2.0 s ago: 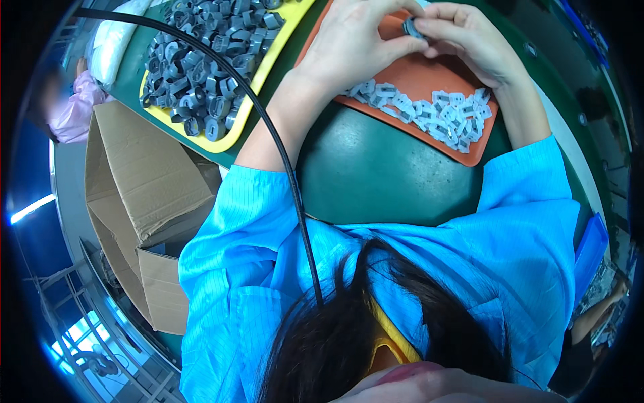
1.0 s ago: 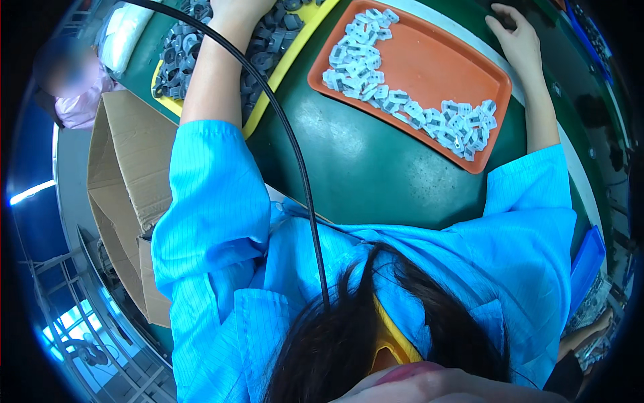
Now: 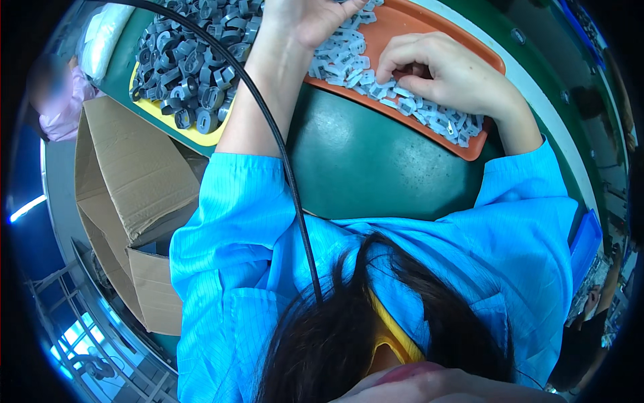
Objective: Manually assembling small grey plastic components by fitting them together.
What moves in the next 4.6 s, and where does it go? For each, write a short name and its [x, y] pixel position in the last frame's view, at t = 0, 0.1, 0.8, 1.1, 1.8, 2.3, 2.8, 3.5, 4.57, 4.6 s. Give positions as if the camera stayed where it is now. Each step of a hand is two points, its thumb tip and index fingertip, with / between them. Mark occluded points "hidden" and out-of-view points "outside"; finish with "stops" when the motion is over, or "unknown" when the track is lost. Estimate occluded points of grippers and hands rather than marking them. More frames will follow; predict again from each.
dark grey plastic housing: hidden hidden hidden [428, 1] [437, 28] [432, 6] [437, 4] [482, 9] [520, 35] [520, 35]
dark grey plastic housing: hidden hidden [413, 11] [413, 4] [419, 17] [411, 1] outside hidden [419, 1] [424, 1]
small light grey insert: [385, 85] [385, 82] [406, 25] [415, 1] [424, 28] [420, 8] [423, 4] hidden hidden hidden
left hand: outside outside [394, 7]/outside [403, 10]/outside [406, 34]/outside [404, 17]/outside [403, 19]/outside outside [398, 18]/outside [400, 17]/outside
right hand: [398, 84]/[385, 76] [395, 81]/[381, 74] [417, 0]/[413, 4] outside [419, 35]/[407, 21] [422, 6]/outside [435, 0]/outside [473, 1]/outside outside outside

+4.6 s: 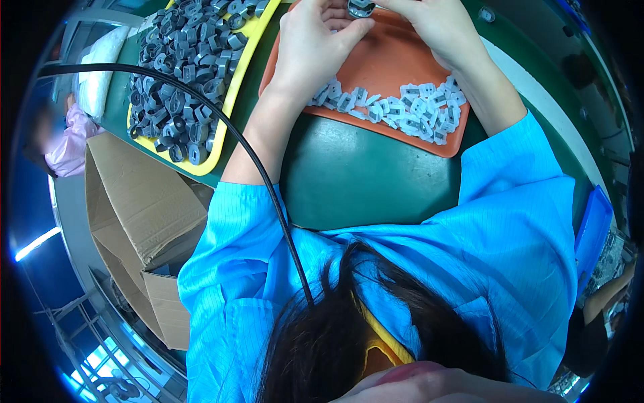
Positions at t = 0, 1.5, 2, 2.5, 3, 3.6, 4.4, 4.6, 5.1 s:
dark grey plastic housing: [361, 7] outside outside [552, 48] stops
dark grey plastic housing: hidden hidden hidden hidden hidden hidden outside outside [349, 2]
dark grey plastic housing: hidden hidden hidden hidden hidden hidden hidden outside [334, 23]
small light grey insert: hidden hidden hidden hidden hidden [341, 75] [334, 79] [339, 18] [353, 6]
left hand: [362, 23]/outside [382, 15]/outside [223, 15]/[216, 15] outside [265, 5]/outside outside outside outside [355, 22]/outside
right hand: outside/[360, 1] [382, 3]/outside outside [354, 41]/[354, 36] [340, 77]/[320, 67] [347, 76]/[345, 70] [340, 80]/[343, 75] [348, 20]/[344, 21] [356, 8]/[360, 4]

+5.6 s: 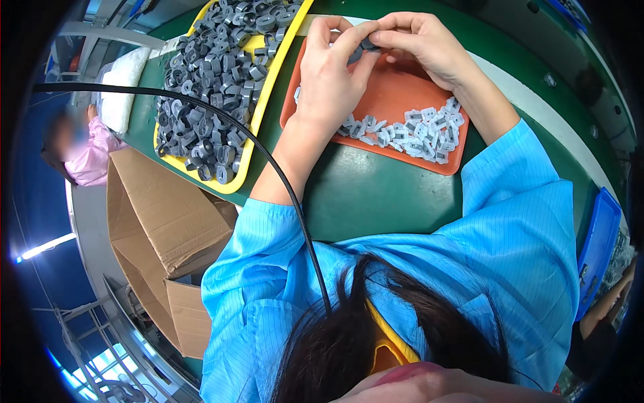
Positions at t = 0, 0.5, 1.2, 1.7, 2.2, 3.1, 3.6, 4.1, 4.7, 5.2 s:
dark grey plastic housing: [370, 42] [379, 47] [461, 23] [461, 23] [461, 23] [461, 23] hidden hidden hidden hidden
dark grey plastic housing: [354, 54] [350, 52] [331, 41] [346, 45] [357, 48] [363, 53] [357, 55] [453, 19] [475, 43] [475, 43]
small light grey insert: hidden hidden hidden [375, 105] [371, 39] hidden hidden hidden hidden hidden
left hand: [372, 55]/[371, 23] [354, 61]/[352, 32] [343, 46]/[333, 23] [366, 50]/[359, 28] [372, 51]/[359, 29] [392, 59]/[383, 30] [387, 62]/[391, 31] [191, 45]/[207, 26] [185, 49]/[182, 46] [318, 30]/[312, 13]
right hand: [371, 36]/[365, 34] [374, 52]/[374, 48] [381, 87]/[388, 85] [377, 94]/[373, 96] [374, 41]/[378, 41] [397, 34]/[389, 34] [395, 47]/[386, 38] [458, 16]/[457, 5] [379, 26]/[385, 21] [335, 72]/[345, 69]

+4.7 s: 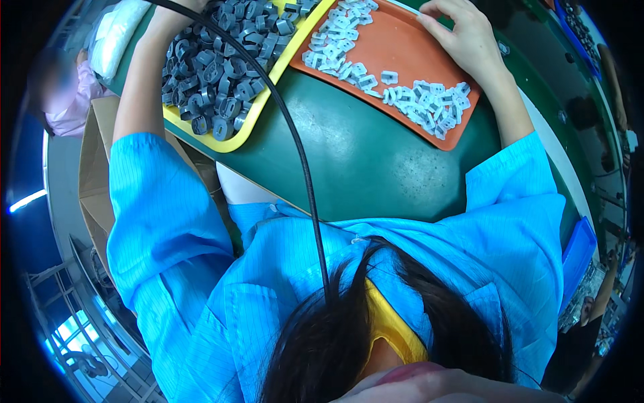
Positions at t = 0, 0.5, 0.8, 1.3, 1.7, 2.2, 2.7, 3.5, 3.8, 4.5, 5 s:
dark grey plastic housing: hidden hidden [402, 18] [423, 24] [412, 23] [412, 17] [420, 42] [468, 19] [475, 23] [497, 40] [521, 61]
dark grey plastic housing: hidden hidden [383, 25] [404, 27] [395, 28] [398, 24] [397, 36] hidden hidden [397, 23] [400, 23]
small light grey insert: hidden [367, 48] [396, 14] hidden hidden hidden hidden hidden hidden hidden hidden
small light grey insert: hidden hidden hidden hidden hidden hidden hidden hidden hidden [406, 16] [392, 18]
left hand: outside [366, 3]/outside [381, 26]/outside [402, 23]/[403, 1] [401, 21]/outside [399, 19]/outside [405, 50]/[414, 24] [380, 8]/outside [370, 15]/outside [392, 37]/[385, 9] [393, 31]/[388, 9]
right hand: [423, 19]/[429, 17] [369, 48]/[378, 48] [396, 18]/[399, 21] [409, 13]/[405, 15] [403, 10]/[400, 11] [412, 3]/outside [414, 45]/[412, 40] [465, 18]/[466, 14] [426, 36]/[430, 32] [410, 19]/[408, 22] [400, 25]/[405, 21]

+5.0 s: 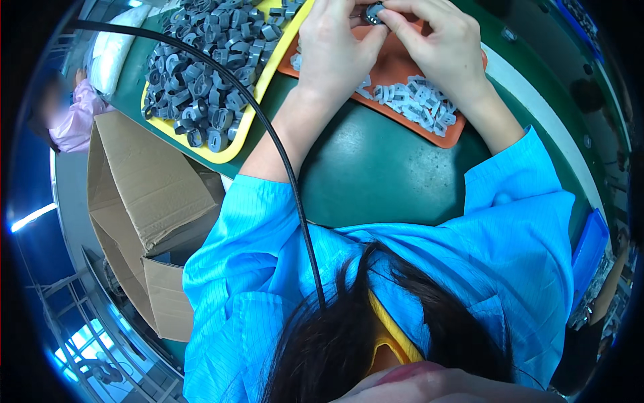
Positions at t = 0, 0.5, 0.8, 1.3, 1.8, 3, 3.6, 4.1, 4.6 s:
dark grey plastic housing: [373, 13] [383, 22] [399, 35] [396, 31] [423, 18] [515, 34] stops
small light grey insert: hidden hidden hidden hidden hidden [386, 69] [395, 20] [389, 15] hidden
left hand: [377, 25]/[368, 2] [388, 32]/[384, 8] [405, 52]/[406, 23] [407, 49]/[419, 20] [381, 38]/[396, 16] outside [375, 30]/[371, 4] [377, 29]/[376, 2] [388, 34]/[388, 4]
right hand: [382, 17]/[388, 12] [393, 12]/[393, 9] [405, 32]/[403, 34] [415, 36]/[407, 24] [432, 19]/[422, 2] [391, 67]/[384, 60] [398, 10]/[397, 10] [395, 23]/[392, 23] [390, 17]/[385, 18]

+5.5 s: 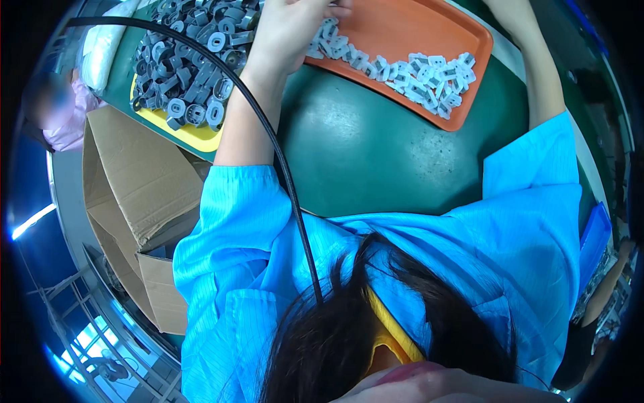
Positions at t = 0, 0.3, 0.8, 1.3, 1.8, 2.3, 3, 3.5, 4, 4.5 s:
dark grey plastic housing: outside outside outside outside outside outside [390, 27] outside [507, 5] [507, 5]
left hand: outside outside outside outside outside [370, 0]/outside [398, 48]/[411, 16] [246, 40]/[239, 26] outside outside
right hand: outside outside [376, 59]/[386, 49] [369, 27]/[371, 20] outside outside [402, 34]/[398, 26] outside [357, 50]/[353, 33] [367, 31]/[370, 23]

